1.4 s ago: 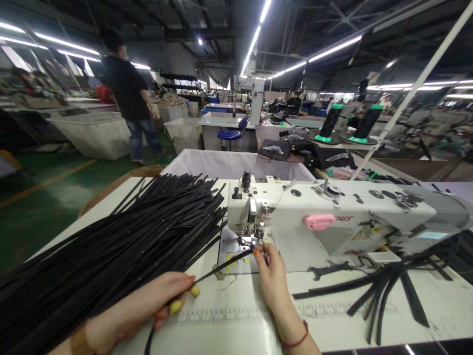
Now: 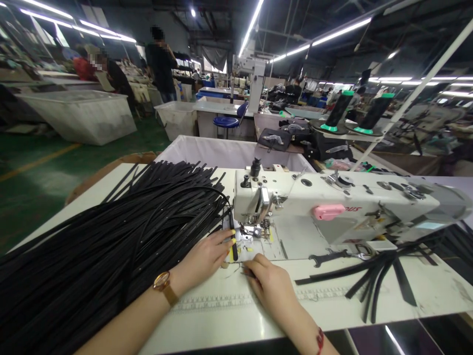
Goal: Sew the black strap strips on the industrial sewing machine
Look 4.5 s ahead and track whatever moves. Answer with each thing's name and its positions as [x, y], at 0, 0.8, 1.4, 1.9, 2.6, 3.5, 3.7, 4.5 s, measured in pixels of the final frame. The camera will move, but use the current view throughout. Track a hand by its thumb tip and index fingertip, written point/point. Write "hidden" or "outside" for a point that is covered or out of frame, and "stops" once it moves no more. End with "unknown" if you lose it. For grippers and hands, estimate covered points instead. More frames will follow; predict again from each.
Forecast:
black strap strip: [194, 187] [190, 187] [192, 188] [193, 188] [201, 184] [202, 182] [202, 184] [203, 186]
small thread snips: hidden [254, 246] [248, 255] [246, 260] [242, 267] [239, 263] [240, 268] [265, 247]
left hand: [225, 250]/[238, 243] [235, 262]/[240, 255] [229, 247]/[234, 253] [226, 245]/[239, 234] [235, 243]/[240, 244] [236, 239]/[244, 238] [233, 243]/[242, 241] [240, 248]/[245, 248]
right hand: [254, 274]/[244, 268] [245, 245]/[244, 250] [236, 257]/[236, 255] [243, 260]/[237, 257] [248, 256]/[244, 252] [247, 256]/[243, 249] [248, 257]/[240, 250] [249, 249]/[244, 247]

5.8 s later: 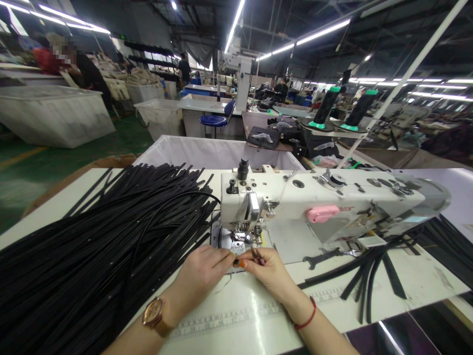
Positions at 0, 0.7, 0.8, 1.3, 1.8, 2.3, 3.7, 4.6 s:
small thread snips: [258, 256] [256, 257] [257, 256] [258, 255] [258, 255] [257, 256] [258, 255] [248, 277]
left hand: [230, 263]/[236, 260] [232, 264]/[236, 264] [233, 264]/[238, 263] [235, 263]/[241, 260] [234, 263]/[240, 261] [233, 263]/[238, 263] [233, 264]/[236, 264] [220, 253]/[232, 246]
right hand: [240, 263]/[235, 256] [239, 262]/[236, 262] [240, 263]/[236, 261] [242, 262]/[237, 259] [241, 263]/[237, 260] [240, 262]/[237, 259] [241, 263]/[238, 258] [241, 270]/[233, 267]

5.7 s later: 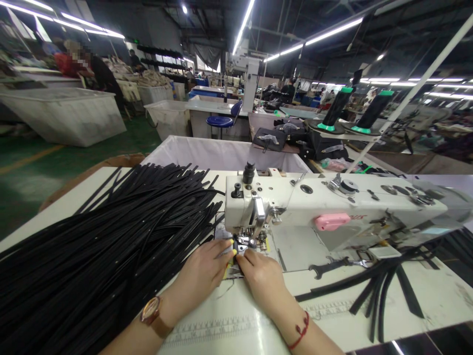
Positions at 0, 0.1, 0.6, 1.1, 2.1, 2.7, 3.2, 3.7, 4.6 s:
black strap strip: [194, 191] [194, 191] [194, 190] [195, 191] [192, 188] [195, 185] [187, 181] [183, 186] [172, 195]
left hand: [226, 260]/[237, 253] [226, 261]/[237, 254] [226, 259]/[235, 251] [227, 257]/[236, 251] [229, 255]/[235, 245] [227, 226]/[232, 226] [230, 234]/[231, 228] [226, 243]/[222, 245] [234, 256]/[230, 264]
right hand: [244, 265]/[241, 263] [244, 265]/[240, 261] [245, 261]/[239, 255] [244, 263]/[239, 254] [246, 269]/[243, 265] [246, 270]/[242, 266] [247, 271]/[242, 268] [247, 272]/[241, 268] [253, 265]/[246, 262]

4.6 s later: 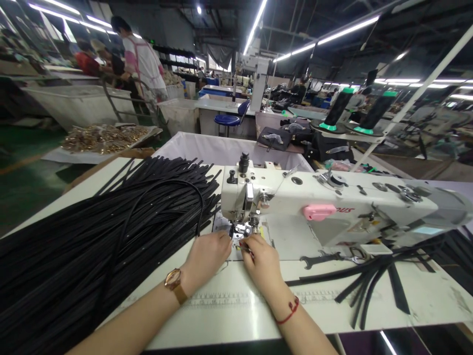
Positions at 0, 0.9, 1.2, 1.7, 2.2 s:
black strap strip: [177, 181] [237, 298] [212, 288] [218, 277] [222, 273]
small thread snips: [246, 248] [242, 254] [229, 273] hidden hidden
right hand: [247, 249]/[240, 246] [235, 252]/[236, 250] [235, 270]/[224, 259] [213, 307]/[215, 304] [218, 309]/[218, 305]

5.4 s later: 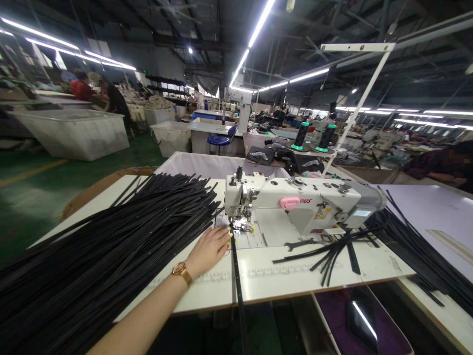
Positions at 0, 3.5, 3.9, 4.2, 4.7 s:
black strap strip: [238, 284] [235, 257] [231, 268] [233, 252] [233, 254]
left hand: [227, 244]/[234, 236] [203, 210]/[206, 216] [220, 257]/[231, 249] [227, 266]/[238, 260] [228, 273]/[236, 257]

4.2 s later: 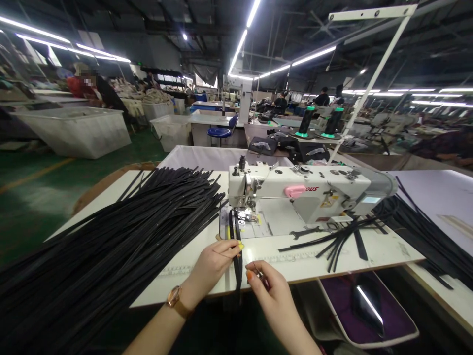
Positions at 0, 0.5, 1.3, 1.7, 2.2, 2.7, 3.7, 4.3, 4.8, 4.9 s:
black strap strip: [239, 242] [239, 244] [237, 241] [236, 237] [236, 227] stops
small thread snips: [259, 276] [259, 275] [246, 262] [247, 278] [272, 233] [263, 236] [260, 242] [261, 242] [269, 241] [269, 250]
left hand: [233, 255]/[244, 249] [235, 262]/[242, 247] [235, 254]/[242, 253] [230, 244]/[234, 237] [244, 240]/[249, 238] [245, 242]/[252, 238] [249, 246]/[253, 249] [248, 249]/[251, 255] stops
right hand: [250, 272]/[247, 272] [245, 272]/[245, 285] [244, 263]/[247, 267] [242, 273]/[236, 263] [275, 238]/[272, 234] [262, 238]/[261, 233] [259, 245]/[259, 238] [261, 244]/[262, 237] [268, 245]/[268, 238] [269, 250]/[270, 242]

